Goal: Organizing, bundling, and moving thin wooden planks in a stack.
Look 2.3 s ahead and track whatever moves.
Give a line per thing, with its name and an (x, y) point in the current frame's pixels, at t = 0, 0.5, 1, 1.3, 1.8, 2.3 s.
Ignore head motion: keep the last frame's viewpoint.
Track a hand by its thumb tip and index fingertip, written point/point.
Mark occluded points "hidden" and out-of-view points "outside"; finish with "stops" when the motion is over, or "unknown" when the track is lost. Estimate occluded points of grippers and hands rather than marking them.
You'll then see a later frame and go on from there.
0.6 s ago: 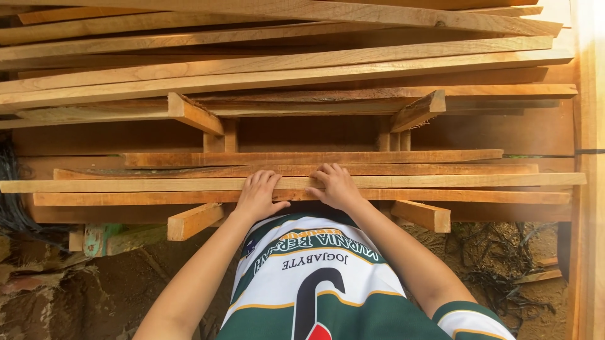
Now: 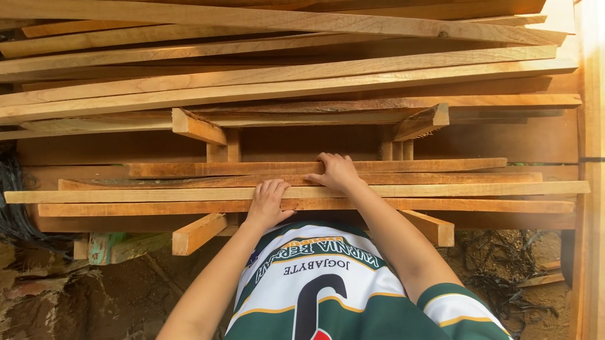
long pale wooden plank: (294, 89) (294, 89) (298, 91) (299, 91) (331, 94) (314, 173)
left hand: (290, 214)/(288, 187) (294, 191)/(292, 192) (270, 107)/(264, 92) (267, 101)/(263, 89) (325, 106)/(323, 86) (298, 184)/(293, 169)
right hand: (307, 176)/(318, 161) (310, 170)/(322, 166) (328, 103)/(329, 83) (331, 98)/(332, 84) (332, 111)/(347, 102) (322, 187)/(333, 172)

